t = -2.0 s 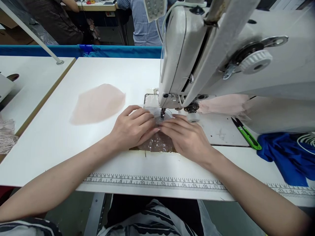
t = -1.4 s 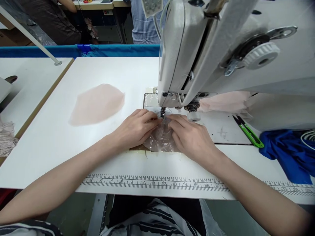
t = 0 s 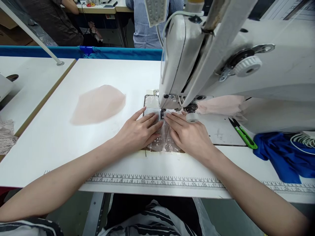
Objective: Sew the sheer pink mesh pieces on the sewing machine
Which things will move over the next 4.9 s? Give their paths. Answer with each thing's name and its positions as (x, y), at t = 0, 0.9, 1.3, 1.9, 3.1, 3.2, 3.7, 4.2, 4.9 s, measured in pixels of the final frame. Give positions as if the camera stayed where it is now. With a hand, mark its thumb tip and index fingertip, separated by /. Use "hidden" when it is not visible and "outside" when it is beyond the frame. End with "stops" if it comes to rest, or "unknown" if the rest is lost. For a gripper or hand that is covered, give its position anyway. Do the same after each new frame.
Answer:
sheer pink mesh piece: (162, 134) (162, 133) (161, 131) (162, 130) (161, 121) (160, 119) (160, 118) stops
left hand: (160, 133)/(163, 122) (158, 135)/(165, 128) (158, 137)/(162, 130) (158, 133)/(163, 126) (157, 131)/(162, 124) (157, 130)/(161, 122) (159, 134)/(161, 124) (160, 134)/(159, 121) (160, 128)/(159, 114)
right hand: (173, 126)/(166, 118) (169, 137)/(162, 138) (168, 138)/(162, 139) (169, 135)/(164, 135) (168, 131)/(163, 130) (168, 130)/(163, 129) (175, 127)/(163, 126) (174, 127)/(164, 125) (174, 124)/(165, 120)

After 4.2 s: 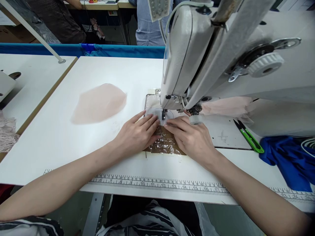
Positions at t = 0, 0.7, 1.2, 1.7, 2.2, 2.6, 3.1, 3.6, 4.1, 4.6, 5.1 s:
sheer pink mesh piece: (161, 117) (161, 116) (162, 116) (164, 124) (153, 137) (157, 136) (160, 135) (158, 134) (160, 138) (156, 140) (156, 140)
left hand: (160, 135)/(160, 121) (161, 129)/(160, 114) (160, 127)/(159, 114) (166, 149)/(168, 140) (153, 116)/(151, 122) (159, 130)/(161, 130) (159, 138)/(155, 136) (157, 133)/(150, 139) (156, 136)/(152, 142) (162, 138)/(165, 134) (156, 133)/(165, 133)
right hand: (176, 128)/(165, 126) (176, 125)/(166, 121) (181, 123)/(168, 117) (181, 124)/(169, 120) (164, 141)/(163, 143) (168, 136)/(173, 135) (167, 133)/(172, 137) (173, 133)/(170, 131) (166, 134)/(168, 129) (166, 136)/(167, 136) (168, 136)/(165, 135)

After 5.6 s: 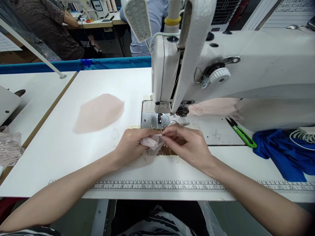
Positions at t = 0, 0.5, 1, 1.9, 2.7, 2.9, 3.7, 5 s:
sheer pink mesh piece: (153, 142) (153, 143) (153, 144) (155, 148) (154, 137) (155, 136) stops
left hand: (153, 136)/(161, 134) (154, 136)/(161, 136) (154, 136)/(158, 137) (155, 145)/(159, 147) (155, 143)/(162, 137) (158, 141)/(162, 134) (156, 137)/(163, 129) (157, 134)/(162, 126)
right hand: (163, 137)/(161, 137) (164, 138)/(161, 140) (164, 139)/(160, 139) (167, 146)/(160, 148) (163, 128)/(163, 133) (165, 126)/(164, 128) (171, 132)/(162, 126) (170, 130)/(163, 124)

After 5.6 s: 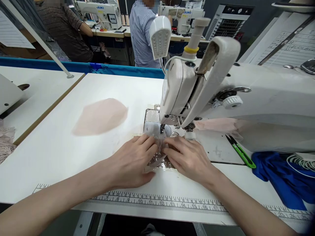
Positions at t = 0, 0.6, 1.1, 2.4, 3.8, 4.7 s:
sheer pink mesh piece: (158, 151) (160, 141) (161, 147) (161, 137) (161, 135) (161, 138)
left hand: (156, 168)/(154, 156) (164, 143)/(155, 150) (160, 153)/(162, 148) (155, 145)/(164, 141) (156, 141)/(163, 135) (151, 139)/(161, 136)
right hand: (171, 149)/(165, 151) (172, 139)/(168, 140) (171, 149)/(167, 152) (171, 141)/(164, 136) (173, 139)/(165, 133) (164, 149)/(160, 145)

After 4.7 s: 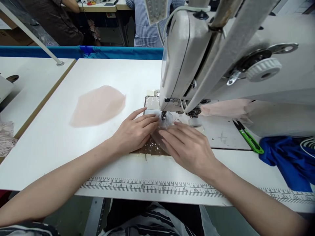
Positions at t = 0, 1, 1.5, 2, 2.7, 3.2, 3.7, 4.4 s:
sheer pink mesh piece: (162, 127) (167, 128) (167, 128) (165, 125) (165, 123) (164, 121) (164, 119) (161, 117)
left hand: (152, 128)/(162, 124) (160, 136)/(165, 126) (159, 136)/(165, 125) (160, 136)/(164, 126) (160, 135)/(163, 125) (161, 136)/(164, 124) (162, 134)/(164, 121) (160, 128)/(161, 112)
right hand: (165, 138)/(161, 133) (171, 128)/(166, 117) (171, 131)/(167, 120) (171, 133)/(166, 135) (170, 133)/(167, 135) (169, 133)/(164, 130) (167, 134)/(164, 128) (169, 130)/(166, 123)

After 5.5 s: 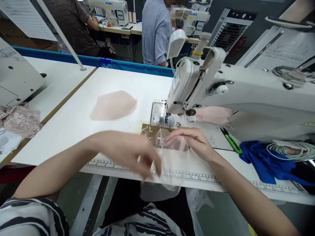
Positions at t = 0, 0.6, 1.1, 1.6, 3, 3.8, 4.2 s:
sheer pink mesh piece: (172, 152) (119, 138) (115, 104) stops
sheer pink mesh piece: hidden hidden hidden hidden (210, 115) (179, 150) (167, 151)
left hand: (158, 171)/(169, 177) (110, 120)/(113, 124) (117, 89)/(120, 89) (116, 110)/(114, 91) (177, 137)/(179, 134) (175, 139)/(168, 144) (174, 133)/(167, 136)
right hand: (176, 135)/(167, 140) (139, 133)/(134, 129) (128, 104)/(130, 93) (133, 109)/(130, 104) (221, 111)/(216, 110) (170, 125)/(179, 139) (168, 131)/(169, 134)

